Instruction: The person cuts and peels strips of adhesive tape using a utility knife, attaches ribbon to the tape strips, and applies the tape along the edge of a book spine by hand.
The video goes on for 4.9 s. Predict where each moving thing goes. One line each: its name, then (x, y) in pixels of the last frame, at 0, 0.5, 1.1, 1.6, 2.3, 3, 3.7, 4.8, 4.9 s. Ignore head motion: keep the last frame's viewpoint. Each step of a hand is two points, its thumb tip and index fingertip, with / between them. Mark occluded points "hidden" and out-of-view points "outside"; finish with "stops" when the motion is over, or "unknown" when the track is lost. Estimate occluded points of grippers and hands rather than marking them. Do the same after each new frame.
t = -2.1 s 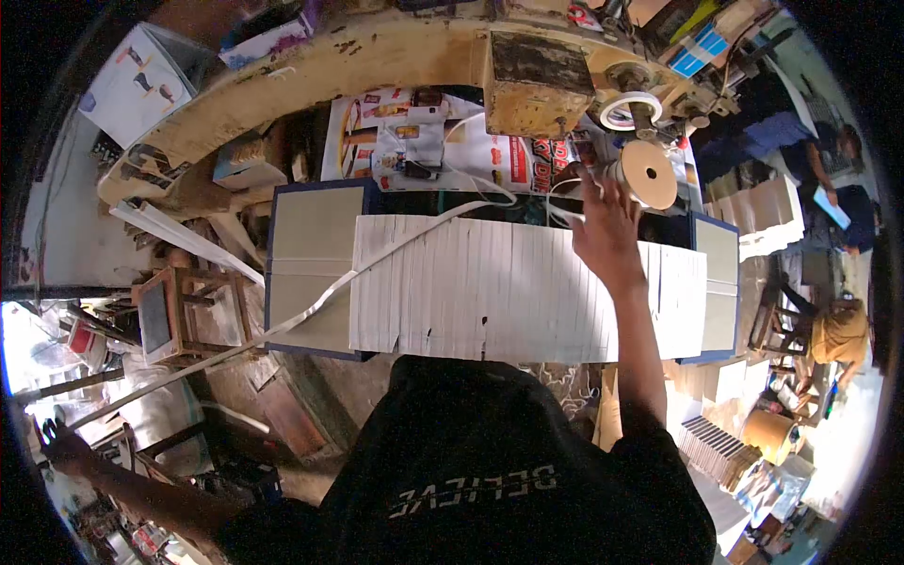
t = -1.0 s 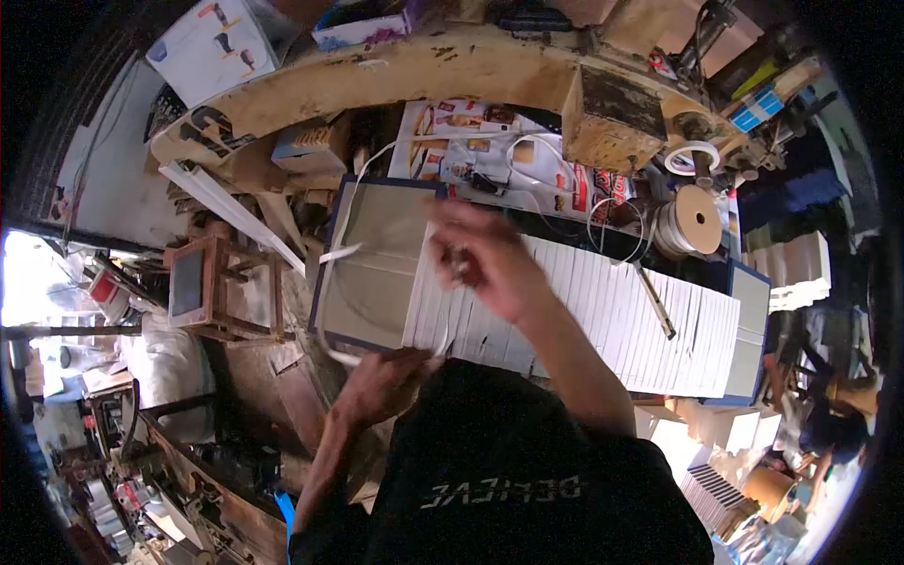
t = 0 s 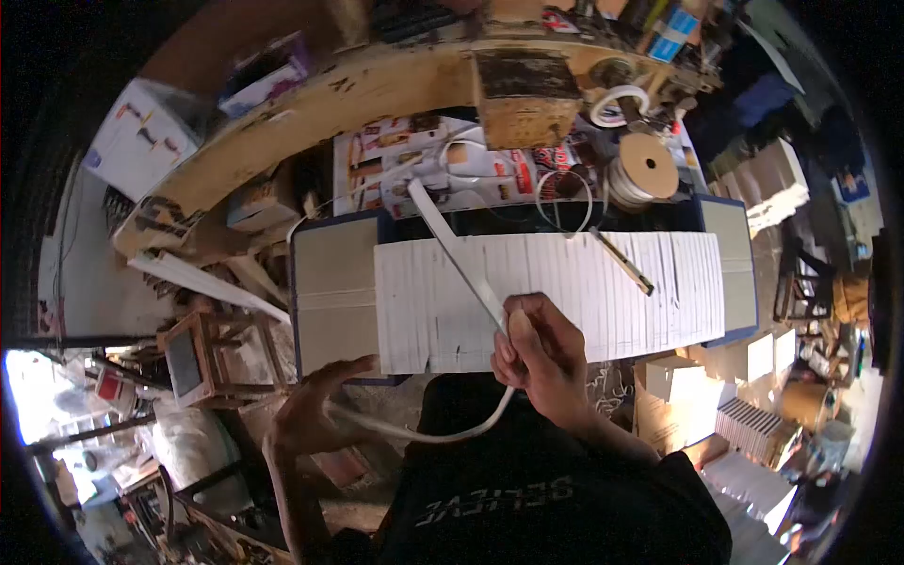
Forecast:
long white ribbon tape strip: (459, 436) (444, 352) (490, 368) (505, 368) (516, 354) (504, 362) (621, 385) (653, 380) (654, 380)
left hand: (372, 410)/(368, 366) (406, 291)/(400, 278) (457, 325)/(459, 313) (471, 343)/(478, 333) (489, 358)/(495, 339) (482, 371)/(497, 358) (608, 388)/(600, 375) (651, 409)/(648, 401) (651, 408)/(648, 400)
right hand: (517, 319)/(495, 320) (478, 363)/(468, 372) (505, 355)/(500, 322) (525, 364)/(515, 325) (534, 369)/(532, 332) (510, 390)/(513, 358) (631, 406)/(644, 381) (667, 423)/(676, 398) (668, 421)/(677, 395)

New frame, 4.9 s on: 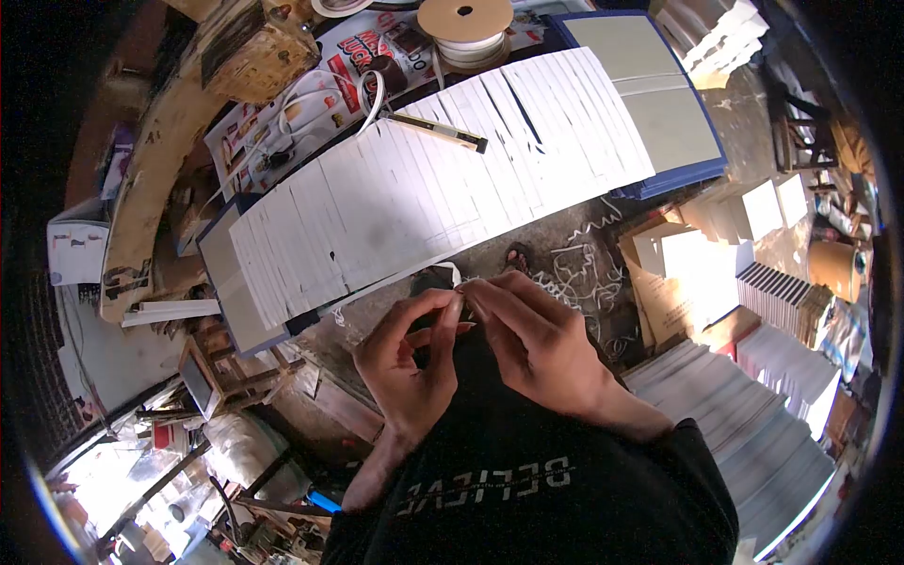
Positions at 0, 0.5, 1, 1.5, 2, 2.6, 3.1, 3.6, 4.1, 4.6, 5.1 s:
long white ribbon tape strip: (428, 268) (445, 301) (477, 266) (516, 264) (482, 259) (472, 261) (478, 260) (489, 261) (484, 262) (484, 264) (481, 272)
left hand: (446, 309)/(443, 297) (432, 310)/(421, 279) (593, 258)/(588, 206) (613, 251)/(585, 171) (616, 229)/(607, 222) (621, 177)/(603, 177) (623, 180)/(603, 180) (625, 176)/(604, 179) (623, 180)/(605, 182) (611, 185)/(599, 184) (609, 184)/(596, 181)
right hand: (489, 326)/(469, 284) (512, 280)/(505, 269) (610, 265)/(613, 248) (627, 250)/(623, 245) (664, 204)/(653, 205) (662, 169)/(653, 174) (658, 169)/(651, 176) (675, 186)/(673, 163) (666, 199)/(658, 173) (663, 194)/(656, 178) (669, 196)/(660, 180)

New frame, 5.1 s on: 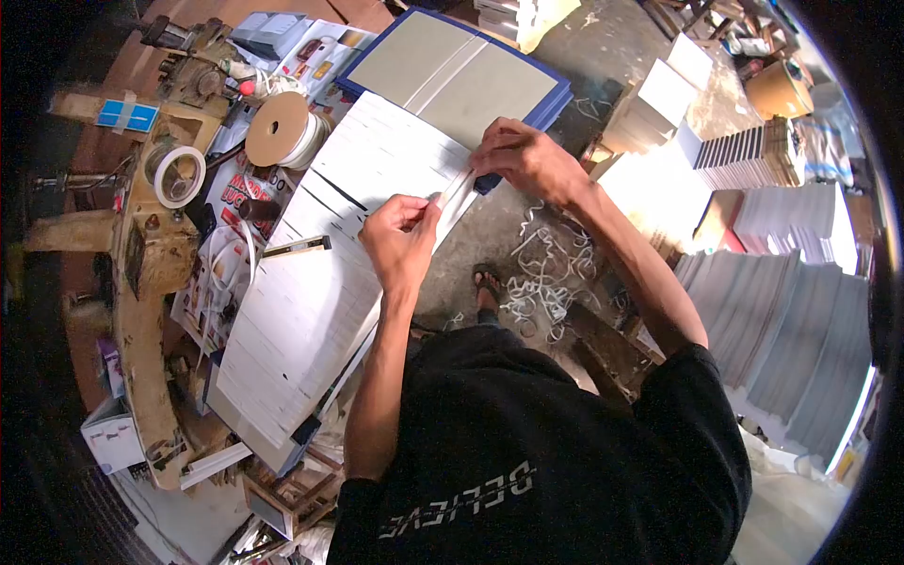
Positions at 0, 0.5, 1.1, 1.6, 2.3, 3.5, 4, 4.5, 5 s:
long white ribbon tape strip: (362, 347) (362, 349) (354, 351) (339, 370) (341, 360) (336, 372) (345, 354) (339, 361) (321, 401)
left hand: (437, 203)/(426, 208) (436, 200)/(424, 208) (426, 222)/(411, 214) (395, 266)/(385, 267) (391, 263)/(383, 266) (376, 272)/(370, 267) (334, 374)/(328, 370) (293, 469)/(285, 463) (268, 465)/(258, 453)
right hand: (501, 170)/(476, 165) (492, 181)/(467, 178) (473, 198)/(450, 193) (454, 213)/(430, 209) (455, 218)/(429, 217) (420, 261)/(401, 261) (393, 328)/(391, 309) (324, 374)/(324, 377) (294, 448)/(298, 448)

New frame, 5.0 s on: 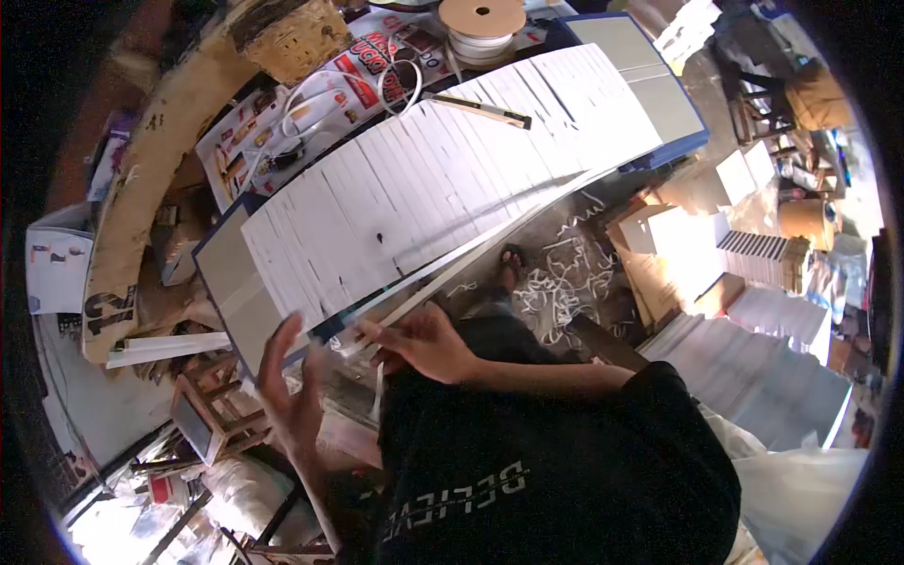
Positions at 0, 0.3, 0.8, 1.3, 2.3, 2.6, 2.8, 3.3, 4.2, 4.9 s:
long white ribbon tape strip: (445, 277) (468, 248) (510, 216) (499, 223) (471, 231) (463, 235) (460, 236) (444, 245) (407, 265) (395, 275)
left hand: (317, 344)/(302, 324) (413, 301)/(406, 300) (389, 265)/(383, 269) (393, 284)/(385, 287) (381, 276)/(370, 279) (380, 277)/(371, 276) (383, 281)/(372, 279) (384, 277)/(373, 278) (385, 276)/(375, 276) (368, 290)/(362, 292)
right hand: (373, 329)/(364, 334) (379, 340)/(373, 344) (594, 202)/(590, 184) (590, 195)/(581, 182) (564, 214)/(552, 201) (533, 228)/(518, 213) (533, 228)/(517, 214) (503, 238)/(488, 226) (438, 267)/(424, 261) (433, 271)/(411, 265)

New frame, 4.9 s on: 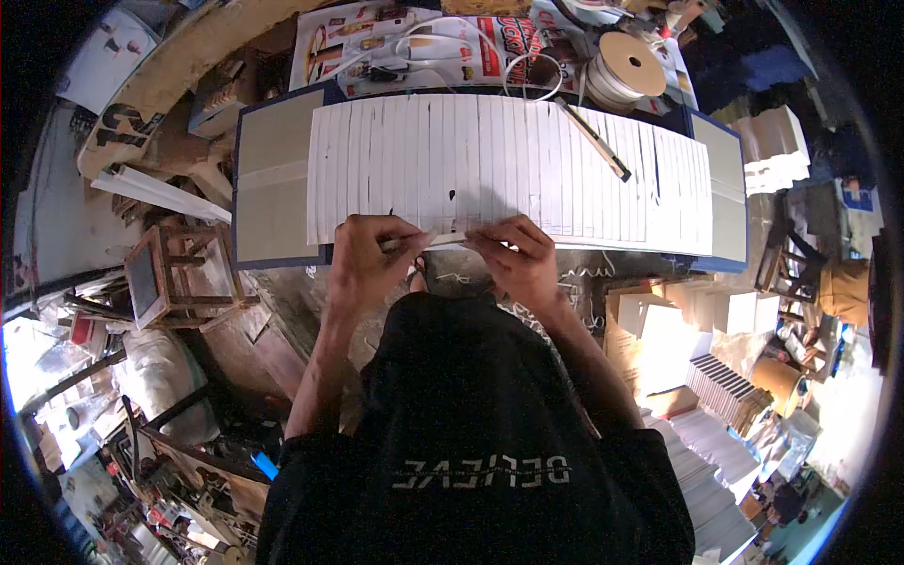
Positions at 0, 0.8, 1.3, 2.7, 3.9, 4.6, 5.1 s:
long white ribbon tape strip: (452, 237) (440, 231) (414, 235) (351, 238) (320, 238) (317, 238) (392, 248)
left hand: (422, 237)/(412, 235) (417, 233)/(406, 231) (311, 236)/(304, 237) (243, 246)/(238, 255) (237, 244)/(236, 248) (249, 241)/(246, 244) (291, 239)/(288, 223)
right hand: (485, 252)/(473, 237) (463, 252)/(452, 240) (442, 247)/(436, 240) (374, 248)/(363, 244) (340, 248)/(325, 244) (330, 250)/(315, 245) (327, 249)/(312, 244)

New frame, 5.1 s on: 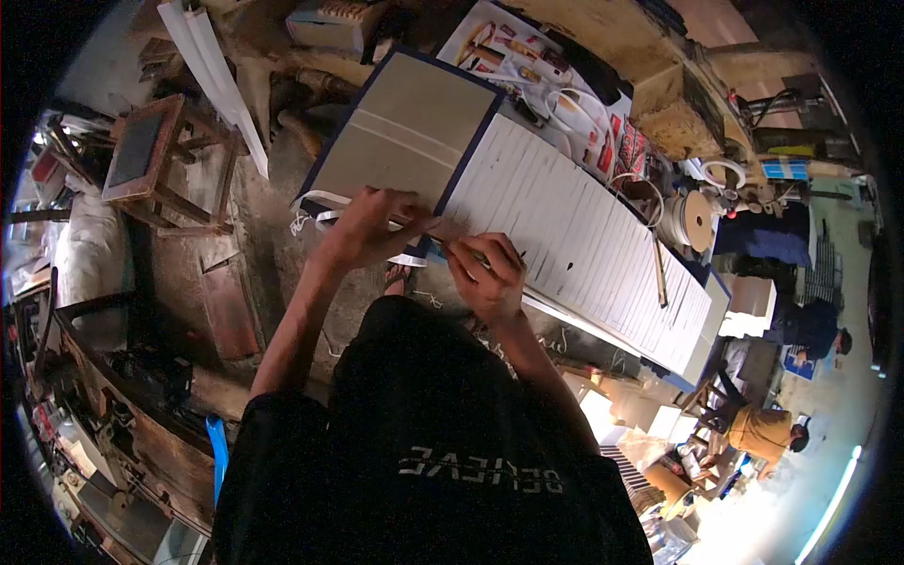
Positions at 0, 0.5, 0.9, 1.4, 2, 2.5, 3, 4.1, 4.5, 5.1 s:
long white ribbon tape strip: (534, 292) (530, 291) (531, 291) (534, 300) (531, 301) (507, 289) (525, 305) (541, 309) stops
yellow and black utility knife: (660, 273) (660, 273) (660, 273) (660, 273) (664, 267) (562, 269) (436, 256) (412, 287) (472, 273) (428, 374)
left hand: (420, 221)/(425, 203) (421, 225)/(418, 217) (418, 224)/(421, 213) (433, 232)/(420, 222) (426, 230)/(409, 223) (427, 216)/(420, 219) (427, 230)/(422, 230) (422, 227)/(419, 224) (389, 214)/(391, 214) (435, 133)/(434, 140)
right hand: (455, 254)/(453, 244) (447, 251)/(450, 239) (444, 246)/(447, 236) (478, 297)/(485, 267) (665, 275)/(676, 258) (561, 285)/(567, 271) (426, 267)/(436, 256) (410, 291)/(417, 287) (434, 234)/(440, 239) (419, 372)/(427, 369)

